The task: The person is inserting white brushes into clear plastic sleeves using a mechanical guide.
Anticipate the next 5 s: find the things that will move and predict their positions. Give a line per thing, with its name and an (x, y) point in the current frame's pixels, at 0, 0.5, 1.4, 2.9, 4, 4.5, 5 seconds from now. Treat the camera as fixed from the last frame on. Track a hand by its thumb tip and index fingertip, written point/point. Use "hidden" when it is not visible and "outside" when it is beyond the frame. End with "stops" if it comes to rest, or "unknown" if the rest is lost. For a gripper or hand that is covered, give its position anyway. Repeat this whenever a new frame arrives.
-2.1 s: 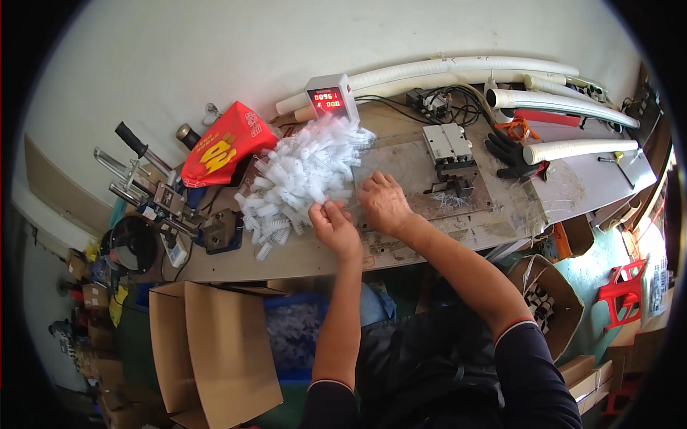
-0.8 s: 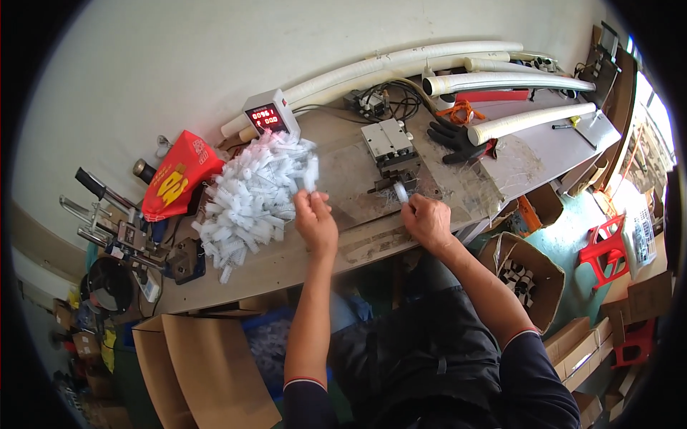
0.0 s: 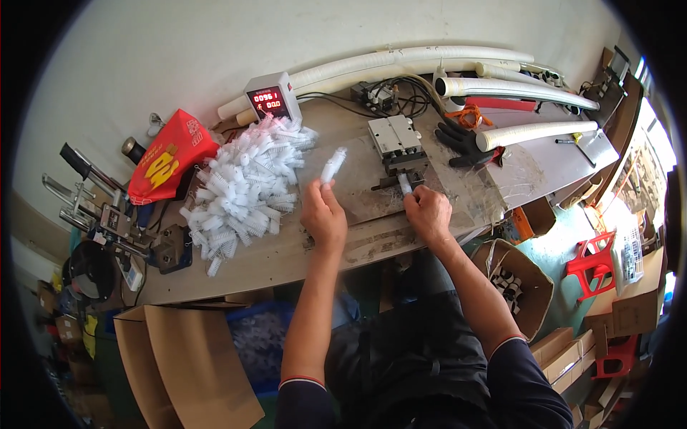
small bunch of white brushes: (334, 165) (366, 180) (386, 178) (386, 198) (310, 203) (247, 217) hidden
left hand: (326, 184)/(324, 180) (350, 190)/(347, 184) (370, 190)/(368, 185) (374, 209)/(371, 204) (312, 217)/(311, 209) (254, 227)/(263, 223) (261, 222)/(267, 220)
right hand: (410, 195)/(414, 202) (405, 191)/(411, 201) (407, 187)/(411, 198) (399, 197)/(391, 184) (383, 192)/(382, 191) (294, 205)/(289, 200) (339, 198)/(331, 195)

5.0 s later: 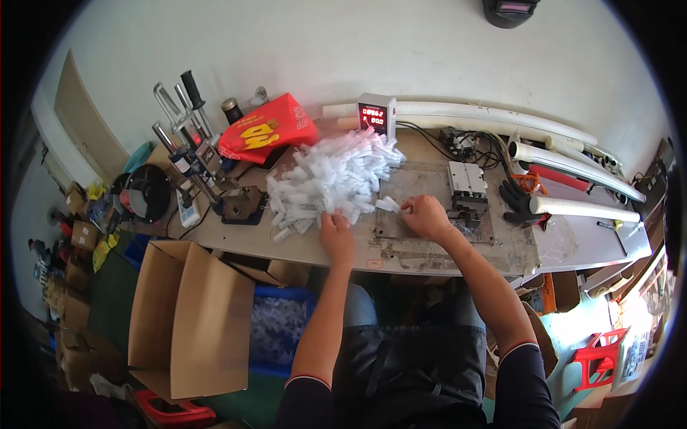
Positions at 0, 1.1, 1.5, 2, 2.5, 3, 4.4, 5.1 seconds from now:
white bristle brush: (391, 205) (449, 233) (460, 224) (464, 221) (465, 222) hidden hidden hidden
bunch of white brushes: hidden (335, 206) (412, 190) (420, 194) (416, 194) (438, 206) (430, 198) (393, 189)
left hand: (336, 212)/(341, 214) (338, 216)/(342, 215) (409, 204)/(409, 205) (415, 206)/(413, 206) (409, 204)/(408, 200) (427, 213)/(426, 208) (430, 219)/(434, 218) (394, 204)/(399, 208)
right hand: (409, 215)/(402, 212) (453, 247)/(456, 250) (461, 237)/(461, 240) (465, 232)/(466, 237) (467, 232)/(468, 236) (462, 230)/(465, 238) stops

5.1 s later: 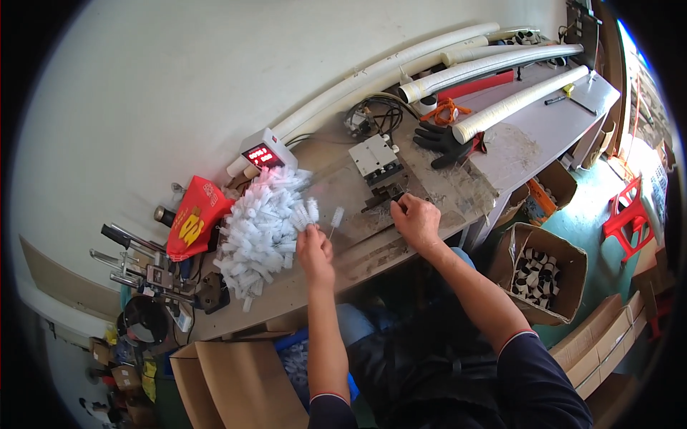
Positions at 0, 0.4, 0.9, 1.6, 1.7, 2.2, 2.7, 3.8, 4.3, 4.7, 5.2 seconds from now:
bunch of white brushes: (307, 213) (336, 218) (348, 214) (314, 209) (329, 208) (327, 209) (335, 208) (356, 214) (371, 223) (329, 259) (184, 390)
white bristle brush: hidden hidden hidden (391, 206) (390, 202) (391, 200) hidden (379, 199) (390, 207) (400, 206) (398, 208)
left hand: (316, 226)/(323, 226) (338, 230)/(323, 228) (363, 221)/(363, 227) (331, 210)/(337, 210) (340, 212)/(338, 208) (339, 217)/(341, 215) (339, 216)/(337, 209) (350, 230)/(347, 217) (362, 235)/(364, 220) (336, 267)/(333, 255) (192, 392)/(185, 397)
right hand: (394, 204)/(402, 210) (394, 204)/(402, 209) (376, 232)/(380, 229) (403, 222)/(404, 222) (401, 220)/(402, 221) (400, 217)/(404, 215) (396, 210)/(402, 214) (398, 203)/(400, 200) (396, 209)/(394, 206) (408, 207)/(411, 213) (405, 206)/(409, 214)

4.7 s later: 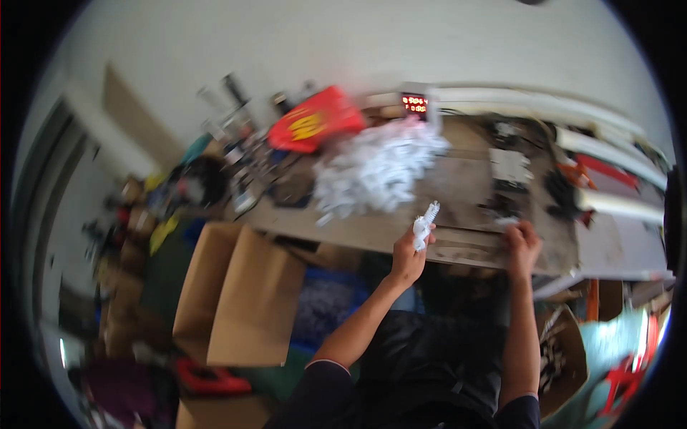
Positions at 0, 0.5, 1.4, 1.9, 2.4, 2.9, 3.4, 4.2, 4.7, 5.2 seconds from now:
bunch of white brushes: (424, 226) (198, 261) hidden hidden hidden hidden hidden hidden hidden hidden
white bristle brush: (507, 222) (504, 222) (499, 222) (493, 209) (500, 208) (500, 208) (501, 208) (499, 206) (500, 216) (502, 217)
left hand: (425, 237)/(430, 226) (205, 268)/(195, 268) (475, 230)/(477, 224) (473, 219)/(472, 217) (476, 221)/(477, 218) (478, 218)/(479, 215) (483, 212)/(481, 213) (478, 210)/(477, 208) (475, 217)/(478, 212) (476, 220)/(480, 214)
right hand: (512, 226)/(511, 233) (511, 224)/(510, 233) (506, 223)/(502, 229) (515, 214)/(504, 228) (514, 214)/(504, 229) (513, 214)/(504, 229) (512, 215)/(503, 229) (512, 215)/(503, 228) (510, 220)/(509, 216) (510, 223)/(511, 215)

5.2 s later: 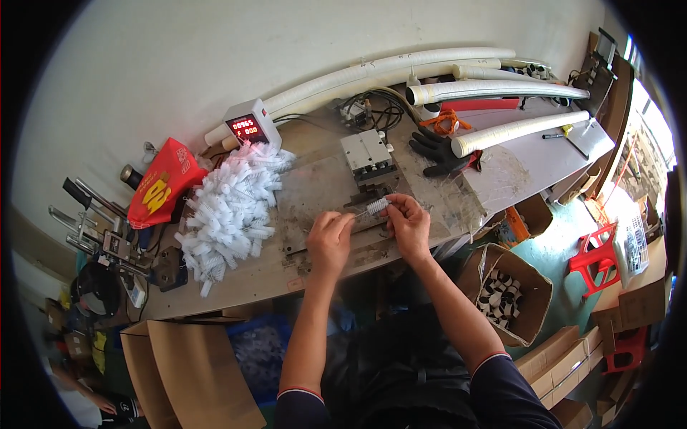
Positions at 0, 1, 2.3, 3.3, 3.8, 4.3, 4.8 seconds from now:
white bristle brush: (377, 206) (182, 310) hidden hidden hidden hidden hidden
white bristle brush: hidden hidden hidden hidden hidden (381, 203) (362, 210)
left hand: (350, 221)/(351, 215) (193, 337)/(188, 331) (181, 290)/(177, 282) (278, 266)/(277, 258) (347, 243)/(349, 236) (311, 249)/(307, 247) (292, 244)/(291, 241)
right hand: (389, 207)/(387, 198) (383, 210)/(380, 208) (389, 197)/(386, 195) (372, 204)/(372, 205) (366, 224)/(370, 227) (396, 217)/(401, 218) (379, 228)/(385, 231)

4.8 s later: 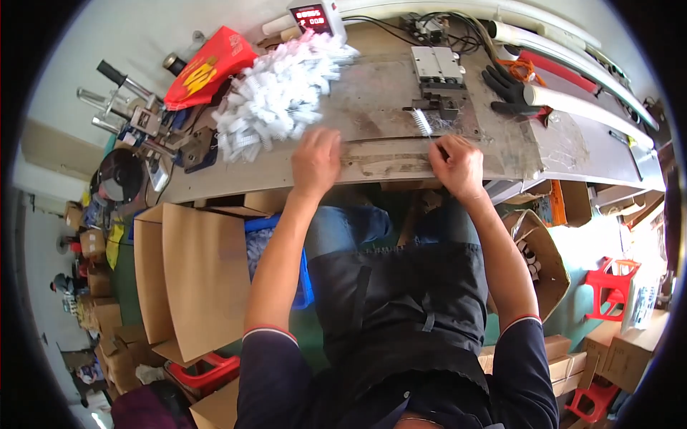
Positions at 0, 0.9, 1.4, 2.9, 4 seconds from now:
white bristle brush: (422, 122) (426, 125) (428, 131) (441, 118) hidden
left hand: (339, 138)/(338, 134) (340, 141)/(339, 137) (339, 144)/(339, 141) (361, 113)/(361, 110) (409, 121)/(403, 114)
right hand: (435, 146)/(441, 150) (437, 148)/(442, 154) (439, 153)/(444, 156) (444, 135)/(449, 142) (438, 125)/(443, 139)

